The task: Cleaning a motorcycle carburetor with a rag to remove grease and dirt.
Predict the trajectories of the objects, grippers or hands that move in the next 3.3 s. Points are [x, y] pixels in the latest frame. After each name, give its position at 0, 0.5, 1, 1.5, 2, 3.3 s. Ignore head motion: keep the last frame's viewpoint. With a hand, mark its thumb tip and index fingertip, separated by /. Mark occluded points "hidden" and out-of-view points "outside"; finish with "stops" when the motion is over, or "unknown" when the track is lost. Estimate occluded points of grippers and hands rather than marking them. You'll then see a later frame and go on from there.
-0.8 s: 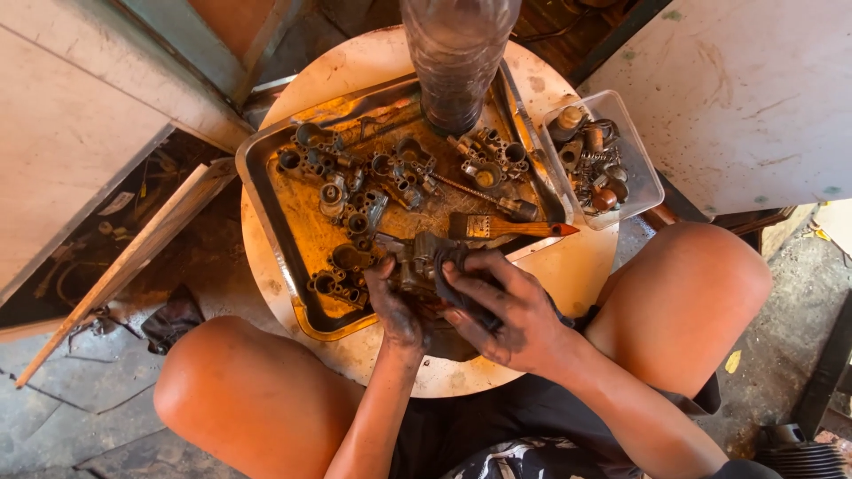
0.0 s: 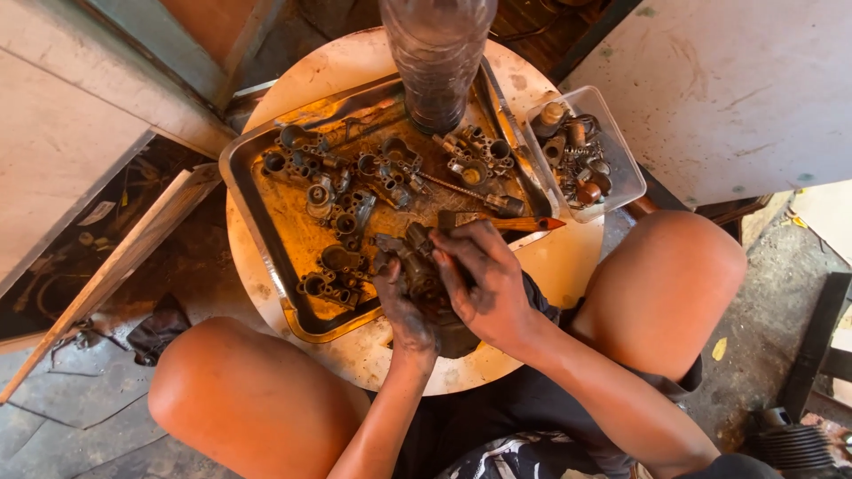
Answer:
grey metal carburetor body: [415, 261] [404, 257] [411, 248] [410, 257] [252, 250] [261, 158]
dark greasy rag: [513, 295] [495, 290] [488, 285] [475, 292] [467, 319] [466, 322]
left hand: [390, 244]/[420, 236] [372, 244]/[412, 237] [375, 246]/[423, 237] [377, 248]/[414, 238] [261, 214]/[251, 231] [253, 155]/[280, 195]
right hand: [437, 245]/[434, 237] [416, 295]/[400, 274] [425, 307]/[401, 286] [436, 295]/[419, 265] [468, 294]/[453, 279] [462, 290]/[439, 276]

